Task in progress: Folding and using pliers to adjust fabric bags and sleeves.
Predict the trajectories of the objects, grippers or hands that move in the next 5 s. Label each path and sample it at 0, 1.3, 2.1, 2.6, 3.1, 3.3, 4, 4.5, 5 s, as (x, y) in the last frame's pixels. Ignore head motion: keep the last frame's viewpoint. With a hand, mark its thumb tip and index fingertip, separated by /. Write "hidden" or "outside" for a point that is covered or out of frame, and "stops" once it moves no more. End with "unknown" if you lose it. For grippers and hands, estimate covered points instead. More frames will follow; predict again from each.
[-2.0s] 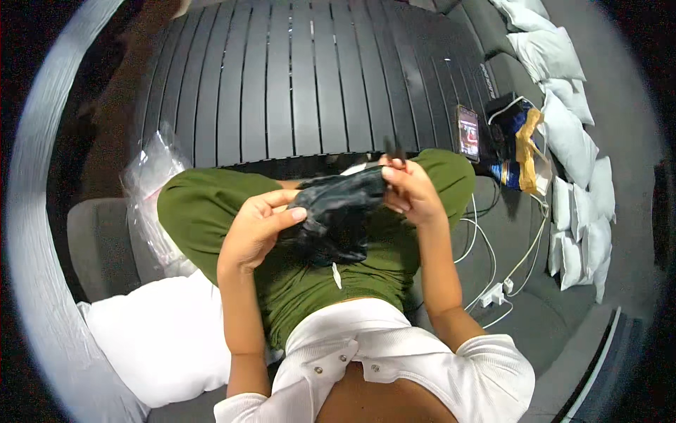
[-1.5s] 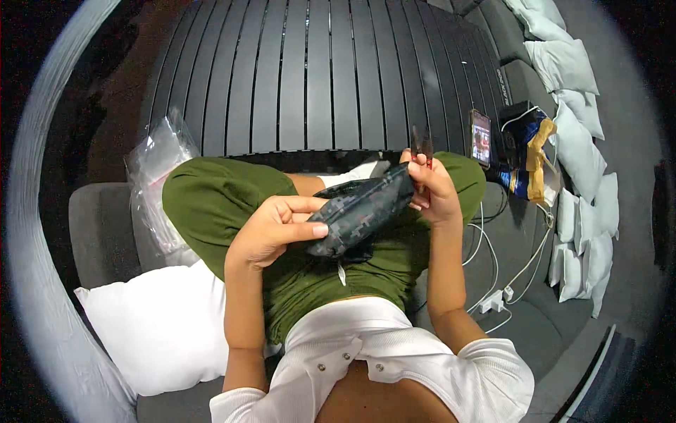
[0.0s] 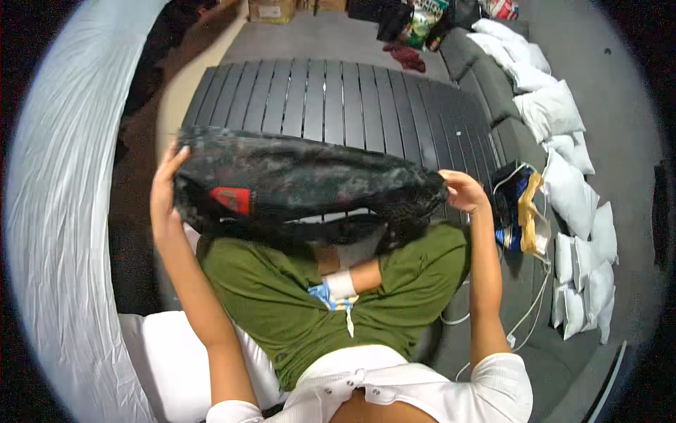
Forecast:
camouflage fabric sleeve with red patch: (306, 182) (332, 163) (332, 162) (324, 155) (336, 64) (334, 114) (351, 70) (335, 141) (340, 135)
left hand: (192, 147)/(194, 136) (219, 131)/(220, 143) (213, 125)/(216, 130) (237, 119)/(232, 116) (232, 75)/(235, 70) (247, 134)/(249, 131) (232, 54)/(231, 55) (242, 162)/(240, 159) (252, 125)/(250, 127)
right hand: (446, 174)/(442, 179) (450, 139)/(445, 136) (453, 137)/(453, 138) (422, 123)/(421, 123) (447, 88)/(446, 88) (437, 137)/(437, 138) (459, 72)/(455, 72) (430, 165)/(430, 166) (428, 128)/(430, 124)

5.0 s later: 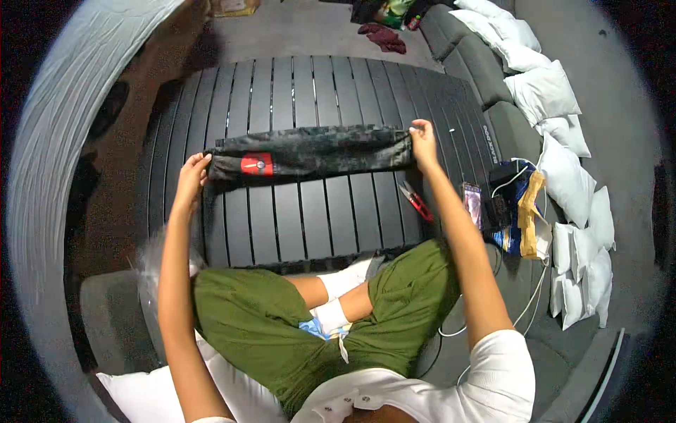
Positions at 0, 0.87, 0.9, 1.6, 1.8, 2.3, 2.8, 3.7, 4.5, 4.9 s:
camouflage fabric sleeve with red patch: (309, 152) (305, 151) (303, 152) (297, 164) (294, 178) (297, 183) (300, 181) (299, 183) (310, 183) (297, 169)
left hand: (209, 156)/(207, 157) (221, 144)/(216, 133) (227, 150)/(222, 136) (233, 189)/(215, 162) (221, 194)/(206, 172) (206, 186)/(198, 192) (198, 182)/(187, 195) (187, 179)/(189, 188) (191, 178)/(195, 183) (146, 171)/(151, 168)
right hand: (410, 129)/(413, 123) (388, 127)/(390, 119) (383, 133)/(383, 123) (369, 164)/(370, 141) (375, 168)/(377, 151) (375, 143)/(383, 148) (388, 138)/(387, 142) (395, 172)/(391, 167) (405, 164)/(404, 161) (436, 152)/(435, 142)

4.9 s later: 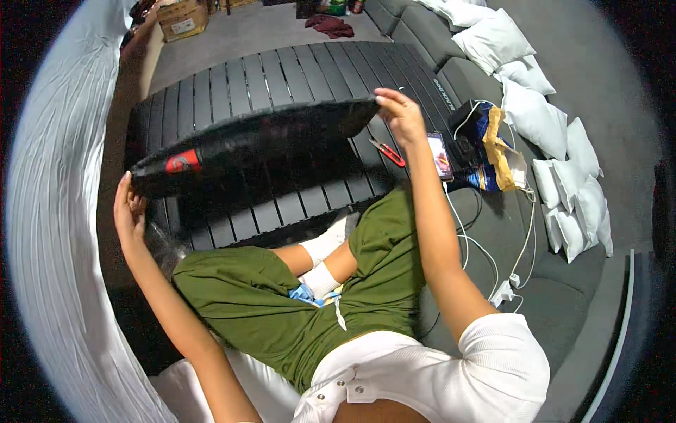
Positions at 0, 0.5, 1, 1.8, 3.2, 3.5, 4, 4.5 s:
camouflage fabric sleeve with red patch: (259, 140) (268, 145) (271, 141) (244, 88) (259, 130) (257, 126) (256, 130) (258, 134)
left hand: (131, 173)/(135, 171) (102, 195)/(107, 179) (105, 189)/(105, 183) (134, 125)/(137, 119) (172, 147)/(168, 149) (170, 142)/(168, 145) (173, 148)/(169, 152) unknown
right hand: (384, 102)/(381, 94) (419, 79)/(425, 71) (422, 81)/(427, 75) (367, 58)/(360, 51) (337, 90)/(341, 84) (335, 88)/(339, 82) (334, 89)/(339, 86) (319, 114)/(318, 98)

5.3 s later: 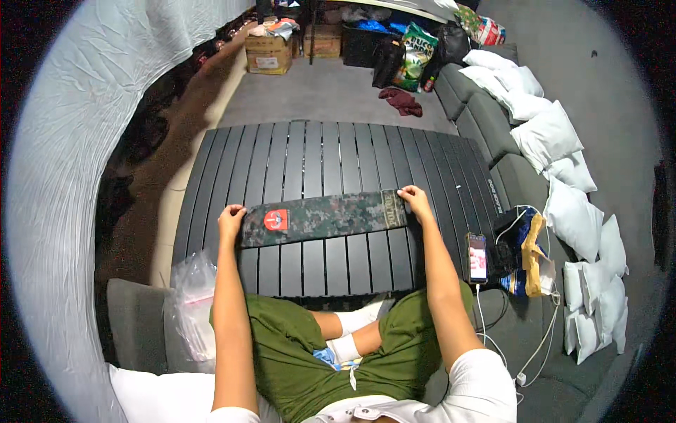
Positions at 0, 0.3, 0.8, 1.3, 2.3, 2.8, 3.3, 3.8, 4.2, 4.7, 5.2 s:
camouflage fabric sleeve with red patch: (323, 217) (321, 215) (318, 214) (321, 216) (306, 218) (358, 190) (321, 215) (314, 236) stops
left hand: (243, 207)/(239, 206) (240, 211)/(237, 210) (239, 207)/(234, 203) (274, 219)/(265, 204) (348, 191)/(353, 199) (340, 164)/(354, 165) (235, 218)/(242, 216) (232, 232)/(227, 228) (247, 235)/(241, 227) (238, 231)/(234, 230) (237, 231)/(235, 240)
right hand: (398, 191)/(400, 191) (396, 186)/(399, 185) (397, 185)/(402, 178) (386, 199)/(396, 185) (356, 210)/(350, 202) (410, 211)/(369, 201) (407, 213)/(398, 205) (408, 221)/(420, 213) (385, 216)/(386, 203) (398, 210)/(400, 206) (400, 206)/(403, 202)

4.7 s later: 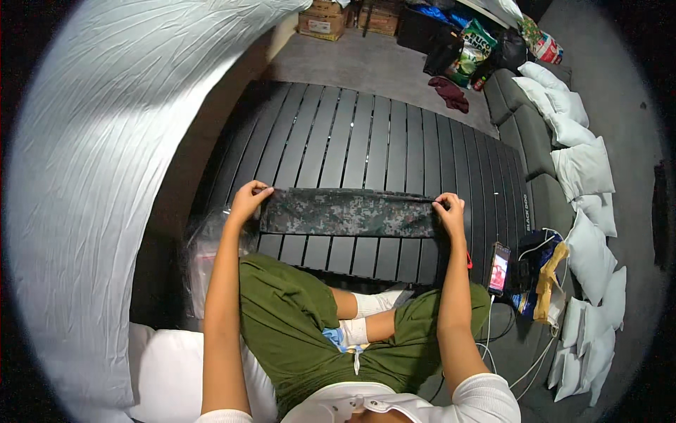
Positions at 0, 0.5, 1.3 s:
left hand: (271, 192)/(266, 191) (268, 191)/(264, 200) (299, 198)/(276, 182)
right hand: (437, 205)/(439, 201) (439, 201)/(442, 198) (416, 209)/(423, 194)

